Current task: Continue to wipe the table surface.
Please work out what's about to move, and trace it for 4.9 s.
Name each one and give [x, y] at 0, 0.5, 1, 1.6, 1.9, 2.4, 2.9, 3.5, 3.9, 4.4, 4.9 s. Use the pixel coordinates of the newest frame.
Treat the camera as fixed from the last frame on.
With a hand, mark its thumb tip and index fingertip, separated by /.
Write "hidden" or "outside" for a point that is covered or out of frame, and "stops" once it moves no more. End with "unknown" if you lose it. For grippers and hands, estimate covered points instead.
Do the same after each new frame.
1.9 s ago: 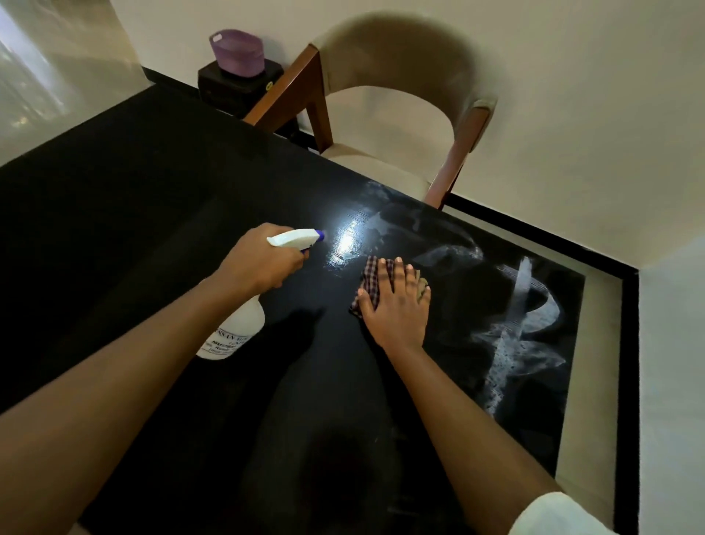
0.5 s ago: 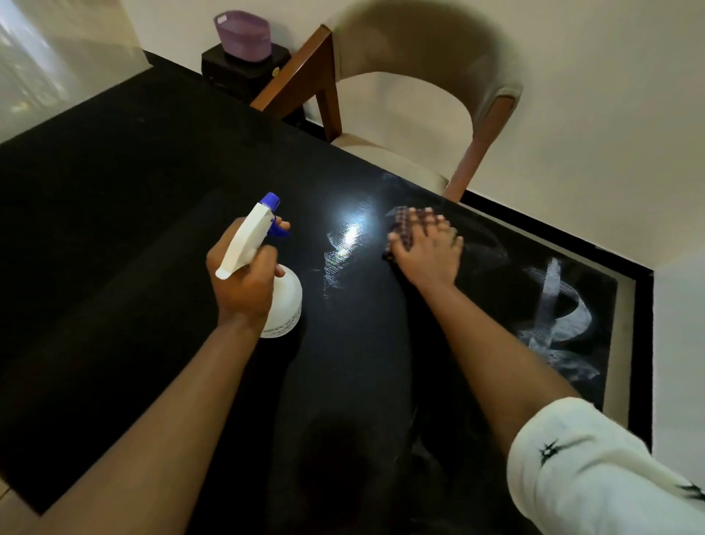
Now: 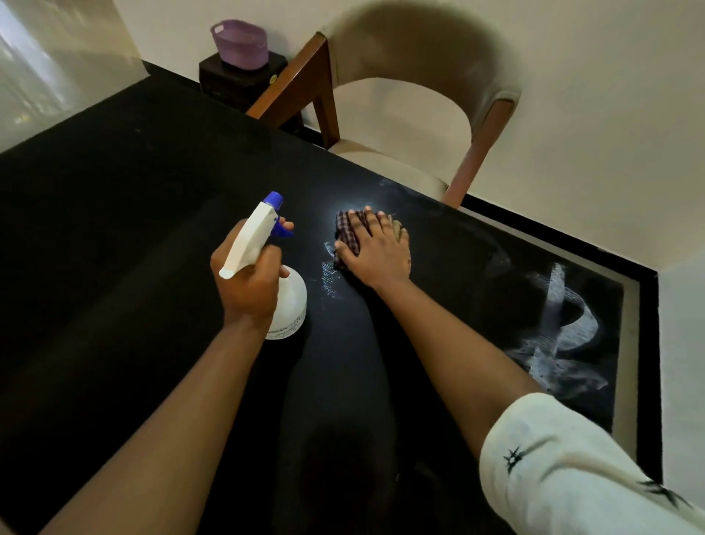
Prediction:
white spray bottle with blue nozzle: [271, 270] [271, 266] [269, 268] [270, 269] [272, 272] [262, 321] outside outside outside outside outside
dark checkered rag: [359, 236] [416, 209] [428, 206] [337, 253] [362, 283] [342, 443] outside outside outside outside outside
left hand: [275, 244]/[273, 211] [272, 246]/[269, 214] [272, 247]/[265, 215] [274, 247]/[260, 214] [276, 246]/[262, 213] [279, 287]/[289, 242] outside outside outside outside outside
right hand: [339, 240]/[355, 211] [395, 198]/[422, 186] [410, 202]/[433, 188] [332, 270]/[322, 237] [360, 299]/[346, 265] [319, 458]/[309, 413] outside outside outside outside outside

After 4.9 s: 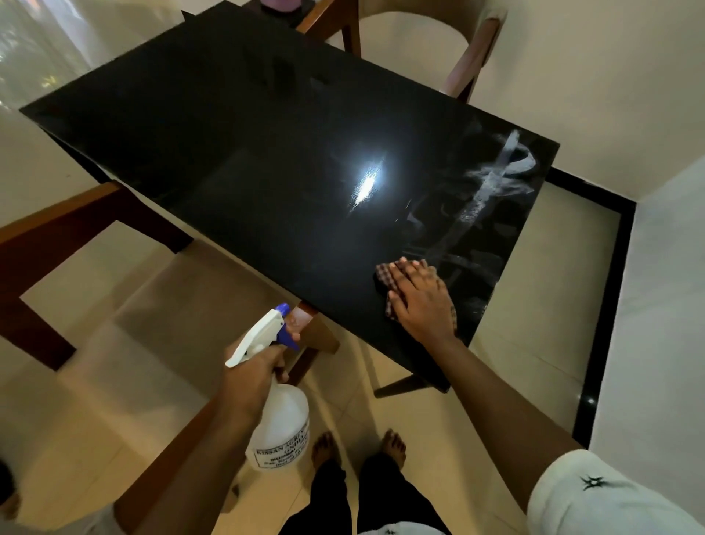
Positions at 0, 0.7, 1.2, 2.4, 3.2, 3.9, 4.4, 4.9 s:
white spray bottle with blue nozzle: [272, 395] [291, 370] [293, 347] [346, 200] [361, 191] [366, 183] [378, 171] [402, 161]
dark checkered rag: [405, 289] [407, 310] [413, 264] [428, 199] [445, 185] [469, 164] [429, 182] [566, 152]
left hand: [281, 358]/[273, 334] [301, 330]/[287, 306] [302, 307]/[292, 282] [354, 188]/[359, 148] [377, 181]/[366, 148] [385, 190]/[379, 147] [394, 150]/[401, 123] [436, 131]/[434, 133]
right hand: [393, 291]/[399, 264] [386, 311]/[397, 280] [399, 263]/[411, 237] [418, 212]/[417, 189] [430, 188]/[441, 168] [453, 168]/[464, 151] [430, 185]/[420, 174] [579, 134]/[576, 132]

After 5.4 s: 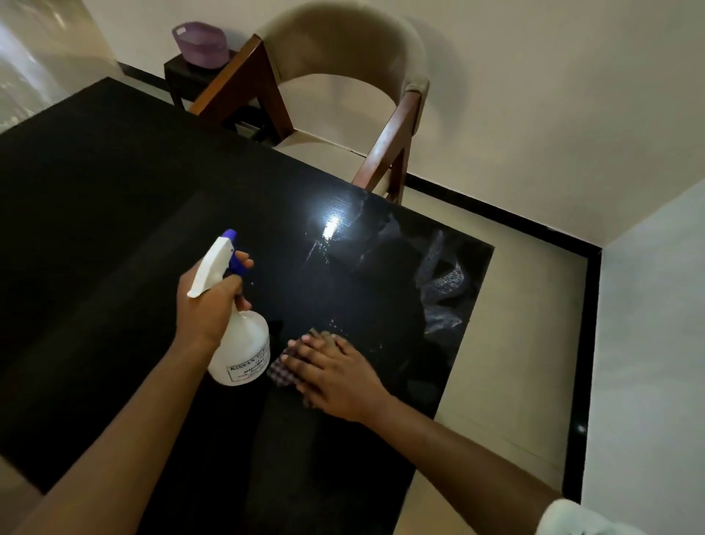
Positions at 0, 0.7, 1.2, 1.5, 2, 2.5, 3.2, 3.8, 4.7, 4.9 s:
white spray bottle with blue nozzle: [230, 314] [237, 301] [237, 301] [237, 302] [267, 287] [288, 270] [289, 265] [293, 265] [352, 321] [344, 313]
dark checkered rag: [303, 362] [324, 278] [300, 264] [340, 241] [409, 234] [380, 223] [339, 256] [488, 210] [514, 234] [464, 240]
left hand: [239, 284]/[244, 253] [246, 283]/[253, 252] [242, 287]/[251, 250] [246, 287]/[244, 257] [277, 268]/[275, 237] [294, 254]/[301, 218] [293, 251]/[301, 213] [299, 251]/[297, 223] [396, 290]/[400, 283] [374, 280]/[391, 266]
right hand: [300, 386]/[287, 356] [320, 292]/[312, 269] [285, 275]/[277, 252] [323, 242]/[327, 221] [394, 236]/[403, 217] [367, 227]/[368, 209] [349, 266]/[331, 249] [487, 221]/[484, 205] [518, 230]/[521, 215] [466, 242]/[463, 226]

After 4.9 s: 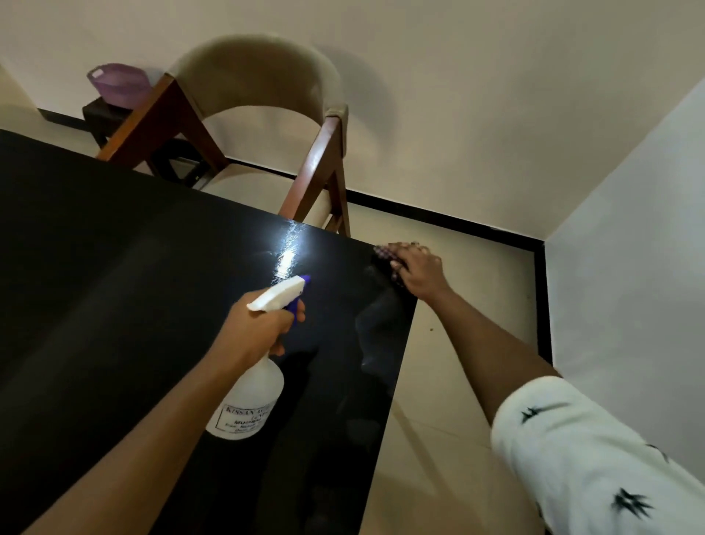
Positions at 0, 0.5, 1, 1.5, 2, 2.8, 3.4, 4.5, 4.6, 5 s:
white spray bottle with blue nozzle: [254, 364] [247, 343] [247, 342] [241, 338] [237, 340] [228, 380] outside outside outside outside
dark checkered rag: [394, 258] [385, 272] [379, 312] [396, 253] [361, 361] [339, 409] [336, 439] [354, 427] [353, 429] outside
left hand: [287, 322]/[302, 304] [264, 305]/[271, 276] [262, 308]/[268, 277] [250, 302]/[258, 277] [249, 297]/[252, 273] [240, 353]/[255, 330] outside/[150, 496] outside outside outside
right hand: [396, 260]/[392, 244] [376, 277]/[375, 256] [374, 326]/[364, 302] [392, 250]/[392, 236] [358, 377]/[343, 347] [332, 426]/[319, 388] [329, 458]/[319, 410] [368, 451]/[324, 406] [372, 454]/[323, 410] outside

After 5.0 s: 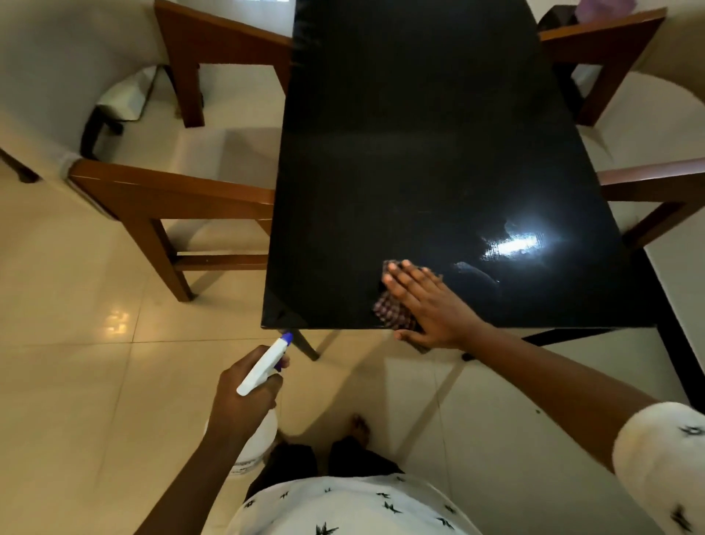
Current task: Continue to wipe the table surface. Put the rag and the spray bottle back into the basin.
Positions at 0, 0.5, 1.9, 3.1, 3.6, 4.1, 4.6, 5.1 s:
white spray bottle with blue nozzle: [252, 408] [214, 382] [152, 331] [148, 335] [159, 346] [350, 373] [684, 382] outside
dark checkered rag: [402, 302] [425, 304] [206, 314] [277, 312] [287, 358] [479, 364] outside outside
left hand: [279, 379]/[288, 363] [227, 351]/[225, 321] [164, 308]/[173, 285] [165, 316]/[182, 292] [180, 329]/[204, 300] [377, 362]/[403, 342] outside outside
right hand: [391, 332]/[388, 276] [422, 335]/[407, 284] [208, 315]/[212, 304] [274, 324]/[277, 294] [274, 394]/[264, 370] [476, 348]/[479, 339] outside outside

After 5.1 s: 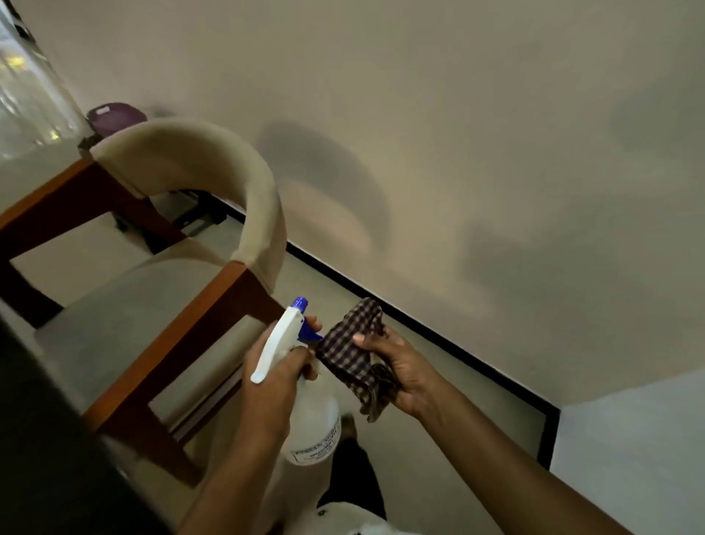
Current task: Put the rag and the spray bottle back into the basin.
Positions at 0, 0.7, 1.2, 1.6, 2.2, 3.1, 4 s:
white spray bottle with blue nozzle: [300, 389] [280, 99] [166, 41] [77, 47] [13, 58] outside [51, 13]
dark checkered rag: [357, 355] [304, 94] [193, 50] [105, 57] [43, 67] [9, 48] [74, 50]
left hand: [313, 350]/[314, 324] [280, 77]/[262, 72] [157, 21]/[141, 10] [66, 27]/[45, 22] [3, 48]/outside outside [59, 12]/[70, 5]
right hand: [349, 341]/[351, 327] [315, 87]/[302, 78] [197, 37]/[186, 30] [103, 41]/[93, 38] [36, 55]/[29, 57] [15, 41]/[19, 39] [78, 45]/[91, 47]

